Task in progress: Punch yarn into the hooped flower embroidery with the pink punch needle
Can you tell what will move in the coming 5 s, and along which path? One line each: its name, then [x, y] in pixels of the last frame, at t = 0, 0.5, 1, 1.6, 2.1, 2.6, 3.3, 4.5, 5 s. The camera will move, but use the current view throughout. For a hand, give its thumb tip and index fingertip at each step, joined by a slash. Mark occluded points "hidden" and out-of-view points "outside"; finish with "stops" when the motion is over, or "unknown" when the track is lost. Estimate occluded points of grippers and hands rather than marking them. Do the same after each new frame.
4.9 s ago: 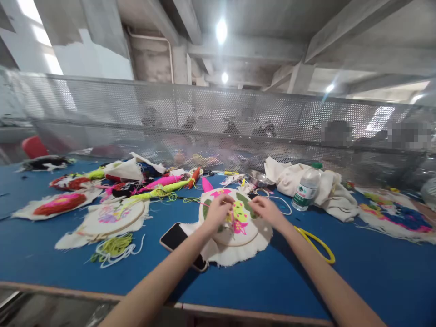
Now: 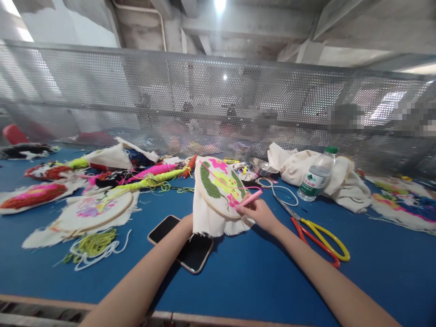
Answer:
pink punch needle: [249, 199] [250, 200] [243, 199] [241, 203] [246, 198] [244, 202] [248, 200] [239, 208] [244, 212]
left hand: [222, 193]/[228, 191] [195, 175]/[201, 178] [200, 174]/[200, 172] [199, 167]/[200, 178] [195, 168]/[195, 180] [196, 168]/[195, 180] [196, 169]/[196, 180] stops
right hand: [237, 208]/[242, 211] [238, 208]/[242, 210] [236, 207]/[235, 209] [236, 211]/[233, 212] [238, 207]/[235, 207] [236, 210]/[233, 210] [238, 205]/[236, 208] [230, 212]/[229, 206] [233, 214]/[242, 197]

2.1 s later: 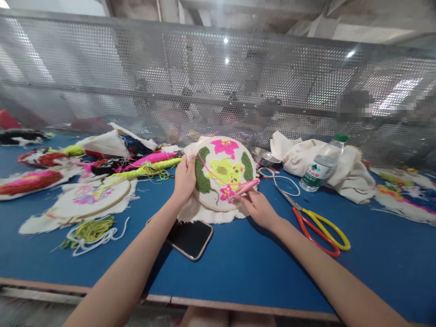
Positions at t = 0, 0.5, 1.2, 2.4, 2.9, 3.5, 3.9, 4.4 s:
pink punch needle: [247, 187] [244, 191] [248, 189] [239, 197] [244, 201] [244, 191] [243, 191] [243, 198]
right hand: [237, 196]/[235, 197] [236, 199]/[233, 199] [237, 195]/[235, 197] [229, 201]/[229, 195] [232, 204]/[242, 186] [235, 201]/[247, 200] [235, 198]/[236, 202] [235, 202]/[230, 202]

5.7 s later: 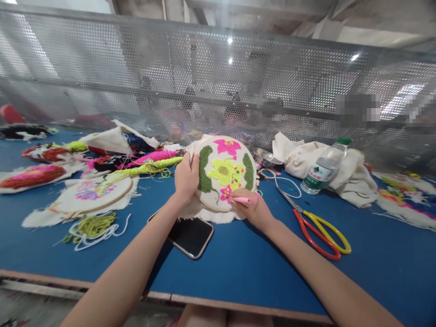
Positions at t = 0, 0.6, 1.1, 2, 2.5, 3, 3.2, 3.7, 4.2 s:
pink punch needle: [239, 199] [242, 205] [251, 187] [249, 191] [246, 191] [252, 188] [251, 189] [243, 193] [248, 191]
right hand: [232, 199]/[229, 202] [228, 201]/[230, 204] [240, 191]/[238, 194] [237, 195]/[236, 197] [233, 195]/[231, 196] [239, 191]/[240, 195] [239, 192]/[240, 196] [231, 195]/[231, 198] [239, 195]/[236, 198]

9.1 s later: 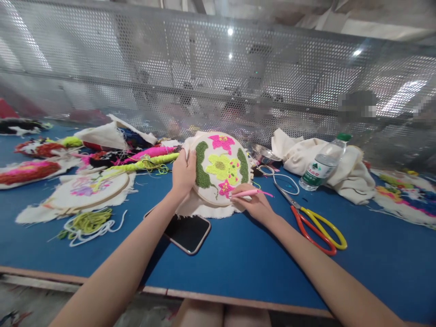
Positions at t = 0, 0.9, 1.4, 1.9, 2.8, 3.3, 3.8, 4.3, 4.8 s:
pink punch needle: [245, 193] [241, 190] [248, 180] [249, 181] [246, 186] [250, 184] [240, 190] [250, 183] [248, 185]
right hand: [231, 198]/[232, 199] [232, 197]/[231, 198] [236, 190]/[235, 190] [237, 189]/[237, 188] [235, 192]/[233, 194] [238, 191]/[236, 190] [230, 194]/[229, 195] [238, 188]/[237, 190] [235, 190]/[235, 192]

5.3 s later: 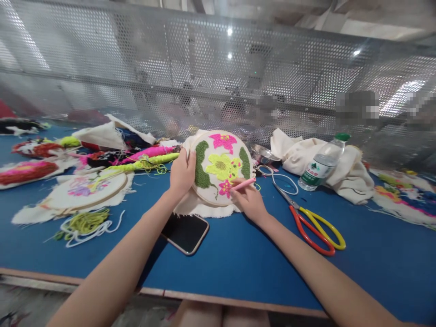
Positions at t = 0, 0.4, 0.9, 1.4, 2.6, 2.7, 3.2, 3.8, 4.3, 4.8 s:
pink punch needle: [243, 184] [248, 185] [248, 185] [252, 181] [238, 197] [238, 196] [248, 186] [250, 185] [247, 185] [243, 187]
right hand: [231, 190]/[230, 187] [235, 188]/[234, 192] [234, 189]/[235, 194] [236, 184]/[239, 191] [226, 197]/[229, 200] [226, 196]/[229, 198] [236, 188]/[235, 194] [238, 186]/[237, 190] [235, 189]/[234, 194] [230, 192]/[231, 197]

